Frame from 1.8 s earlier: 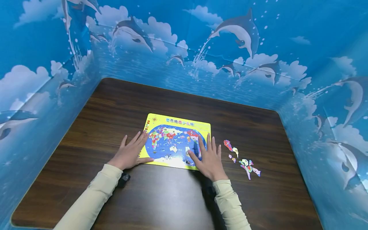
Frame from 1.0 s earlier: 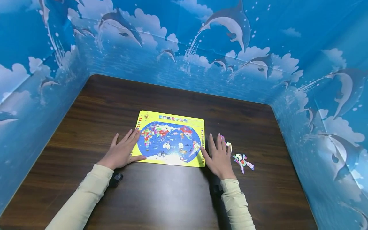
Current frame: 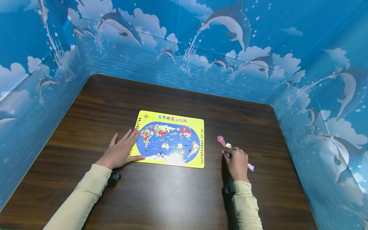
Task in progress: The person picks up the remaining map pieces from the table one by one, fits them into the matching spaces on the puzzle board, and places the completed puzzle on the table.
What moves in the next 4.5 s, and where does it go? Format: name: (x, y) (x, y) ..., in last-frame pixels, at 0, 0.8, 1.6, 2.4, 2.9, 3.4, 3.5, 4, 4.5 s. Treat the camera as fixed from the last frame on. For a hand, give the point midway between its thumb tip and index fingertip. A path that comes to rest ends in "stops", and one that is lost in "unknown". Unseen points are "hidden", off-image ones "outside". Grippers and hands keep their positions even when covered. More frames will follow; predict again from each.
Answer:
tiny pink map piece: (223, 151) (219, 148) (199, 137) (177, 130) (176, 129) (177, 129) (177, 129) (177, 128) hidden
right hand: (220, 153) (217, 149) (196, 137) (177, 130) (174, 130) (175, 129) (175, 128) (176, 127) (220, 133)

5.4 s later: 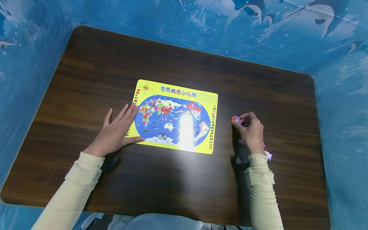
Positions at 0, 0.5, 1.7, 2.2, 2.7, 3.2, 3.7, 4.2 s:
large red and pink map piece: (236, 120) (230, 108) (192, 109) (191, 109) (191, 109) (194, 110) stops
right hand: (233, 121) (225, 109) (193, 108) (190, 109) (189, 109) (222, 113) (244, 131) (245, 132)

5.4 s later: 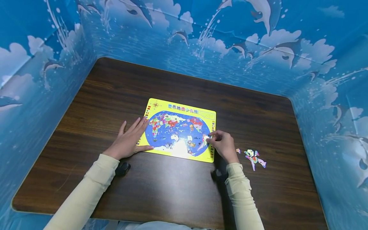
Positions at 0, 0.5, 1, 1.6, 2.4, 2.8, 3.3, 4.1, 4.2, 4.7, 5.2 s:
elongated pink and white map piece: hidden hidden hidden hidden (262, 161) (263, 159) (261, 161) (265, 158) (265, 156) (248, 144) (230, 136)
right hand: (204, 138) (202, 139) (203, 138) (237, 149) (261, 163) (262, 164) (259, 163) (262, 161) (262, 158) (246, 144) (227, 135)

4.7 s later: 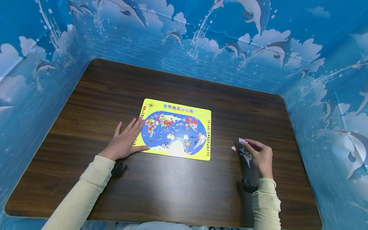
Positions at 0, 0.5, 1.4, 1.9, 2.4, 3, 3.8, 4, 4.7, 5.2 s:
elongated pink and white map piece: (243, 141) (225, 134) (197, 128) (194, 126) stops
right hand: (241, 142) (223, 134) (196, 128) (193, 126) (192, 126) (190, 126) (195, 125) (200, 129) (228, 138) (239, 150)

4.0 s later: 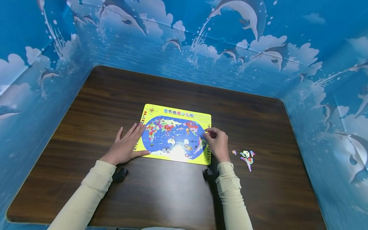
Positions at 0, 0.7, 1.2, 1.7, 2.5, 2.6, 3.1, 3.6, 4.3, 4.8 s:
small green and white map piece: (242, 154) (242, 153) (242, 153) (242, 153) (236, 148) (234, 147) (206, 140) (197, 134) stops
right hand: (200, 133) (228, 142) (240, 153) (240, 154) (233, 147) (230, 146) (204, 140) (195, 134) stops

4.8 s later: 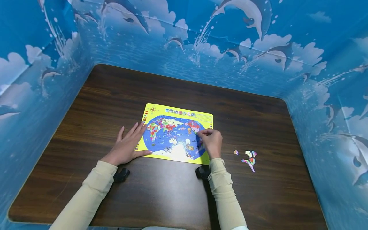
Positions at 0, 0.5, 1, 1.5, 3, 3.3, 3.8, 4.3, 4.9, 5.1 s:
small orange and lilac map piece: (236, 153) (236, 153) (236, 153) (236, 153) (235, 152) (234, 152) (230, 149) (220, 143) (202, 138) (202, 138)
right hand: (195, 133) (193, 133) (193, 132) (204, 134) (232, 152) (231, 151) (227, 148) (218, 143) (200, 136) (199, 136)

